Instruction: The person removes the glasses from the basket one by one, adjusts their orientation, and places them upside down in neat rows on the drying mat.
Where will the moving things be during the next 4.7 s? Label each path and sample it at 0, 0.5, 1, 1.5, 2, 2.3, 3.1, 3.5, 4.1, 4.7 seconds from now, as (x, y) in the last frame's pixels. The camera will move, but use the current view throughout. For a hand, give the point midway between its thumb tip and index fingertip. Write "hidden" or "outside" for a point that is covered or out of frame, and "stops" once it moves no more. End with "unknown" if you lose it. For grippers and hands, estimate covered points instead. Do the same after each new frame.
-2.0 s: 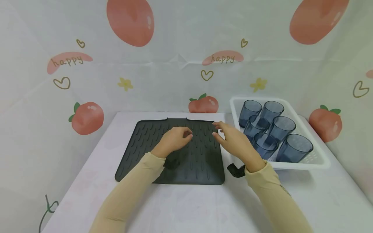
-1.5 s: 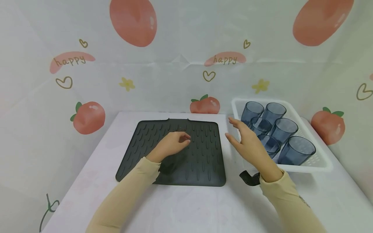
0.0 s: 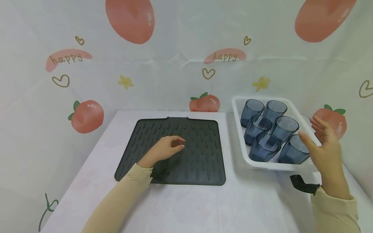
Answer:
blue translucent drinking glass: (294, 151) (294, 151) (294, 151) (294, 151) (294, 151) (294, 151) (295, 150) (295, 149) (299, 148) (313, 137)
right hand: (308, 124) (307, 132) (305, 136) (304, 137) (301, 139) (300, 140) (297, 142) (299, 142) (307, 139) (320, 128)

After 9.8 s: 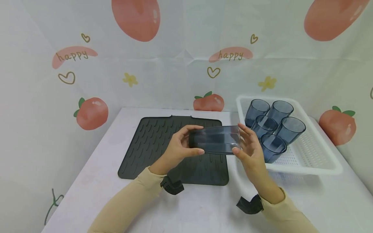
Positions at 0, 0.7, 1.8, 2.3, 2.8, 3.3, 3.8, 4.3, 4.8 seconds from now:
blue translucent drinking glass: (214, 140) (207, 136) (201, 134) (201, 135) (199, 134) (197, 135) (197, 135) (194, 136) (186, 133)
left hand: (202, 140) (195, 136) (190, 135) (189, 135) (187, 134) (185, 133) (185, 131) (181, 130) (177, 126)
right hand: (234, 135) (245, 138) (232, 157) (230, 161) (228, 163) stops

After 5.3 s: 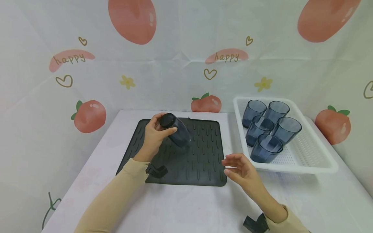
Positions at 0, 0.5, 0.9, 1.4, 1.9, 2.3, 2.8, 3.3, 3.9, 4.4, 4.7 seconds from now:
blue translucent drinking glass: (176, 129) (167, 125) (160, 120) (152, 116) (148, 117) (148, 120) stops
left hand: (169, 121) (161, 116) (156, 111) (149, 107) (145, 107) (144, 109) stops

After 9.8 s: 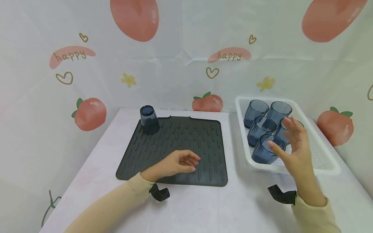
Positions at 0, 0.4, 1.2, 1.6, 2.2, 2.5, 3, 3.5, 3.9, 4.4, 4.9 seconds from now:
blue translucent drinking glass: (268, 150) (268, 150) (268, 150) (268, 149) (268, 149) (268, 149) (269, 147) (275, 143) (281, 138) (280, 134) (269, 133)
right hand: (280, 131) (279, 134) (271, 141) (270, 145) (269, 146) (269, 145) (272, 141) (279, 137) (286, 134) (292, 133) (285, 132)

